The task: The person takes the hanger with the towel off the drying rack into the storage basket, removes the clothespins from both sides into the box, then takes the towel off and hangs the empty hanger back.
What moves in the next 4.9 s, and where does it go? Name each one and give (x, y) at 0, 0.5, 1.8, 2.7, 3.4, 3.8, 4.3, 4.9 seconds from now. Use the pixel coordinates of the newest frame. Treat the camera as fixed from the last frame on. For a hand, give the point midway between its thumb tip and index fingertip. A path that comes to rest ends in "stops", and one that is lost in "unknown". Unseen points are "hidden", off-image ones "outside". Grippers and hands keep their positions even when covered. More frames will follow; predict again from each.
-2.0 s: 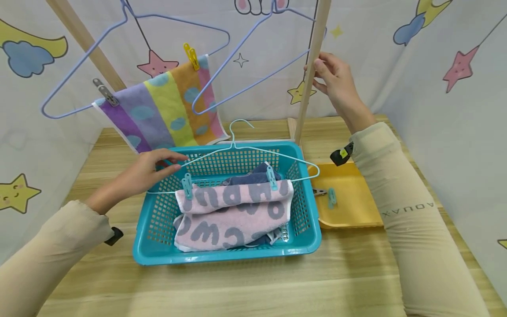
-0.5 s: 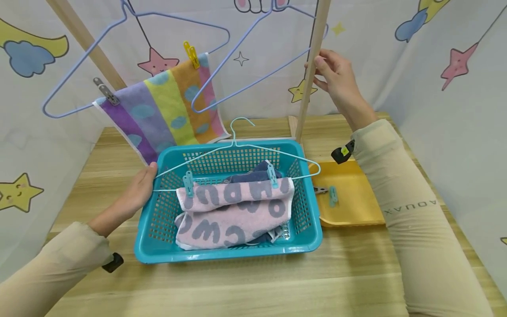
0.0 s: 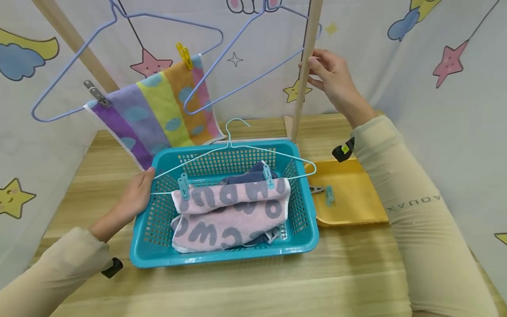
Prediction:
teal clothespin: (269, 177) (269, 177) (269, 177) (269, 178) (269, 178) (270, 179) (271, 176) (274, 164)
right hand: (302, 59) (305, 68) (262, 157) (259, 168) (261, 172) (262, 171) (270, 165) (280, 155)

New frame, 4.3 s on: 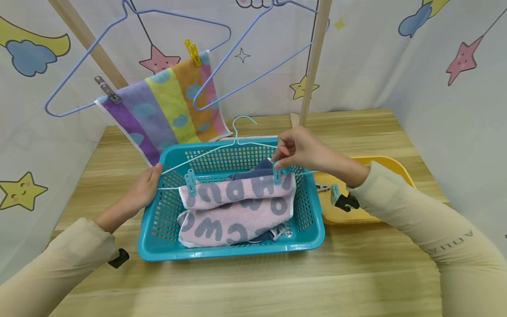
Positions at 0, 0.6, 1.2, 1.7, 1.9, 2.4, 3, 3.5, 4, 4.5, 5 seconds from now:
teal clothespin: (277, 173) (280, 161) (290, 147) (318, 140) (327, 143) (330, 157) (322, 182) stops
right hand: (277, 162) (287, 153) (300, 142) (318, 131) (324, 134) (326, 149) (315, 150) (294, 148) (272, 150) (244, 161) (215, 164)

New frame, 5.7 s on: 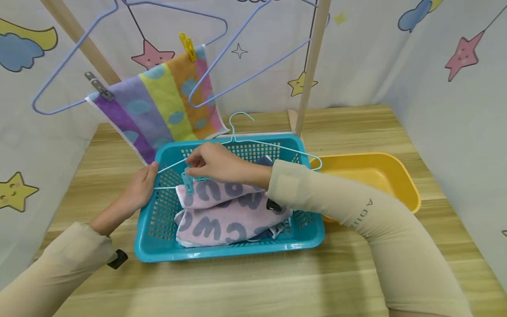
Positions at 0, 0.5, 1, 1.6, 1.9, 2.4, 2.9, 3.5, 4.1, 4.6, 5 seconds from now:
teal clothespin: (188, 181) (188, 184) (190, 181) (201, 166) (223, 156) (276, 148) (325, 146) (343, 159) (344, 198) stops
left hand: (157, 169) (157, 169) (156, 170) (156, 170) (156, 170) (156, 171) (156, 170) (156, 171) (157, 170) (155, 168) (147, 156)
right hand: (183, 168) (178, 174) (185, 167) (199, 152) (220, 141) (268, 133) (315, 132) (336, 143) (327, 151) (322, 151) (321, 151)

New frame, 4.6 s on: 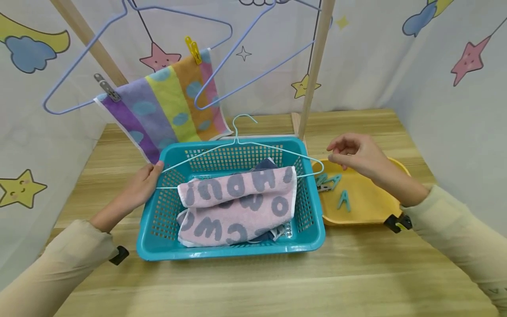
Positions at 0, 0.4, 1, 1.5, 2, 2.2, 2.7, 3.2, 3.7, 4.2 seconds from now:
left hand: (159, 167) (152, 155) (172, 145) (197, 143) (206, 150) (208, 152) (209, 152) (209, 150) (207, 151) (208, 154)
right hand: (323, 154) (322, 154) (320, 152) (308, 154) (298, 158) (293, 160) (284, 167) (282, 168) (281, 168) (277, 174)

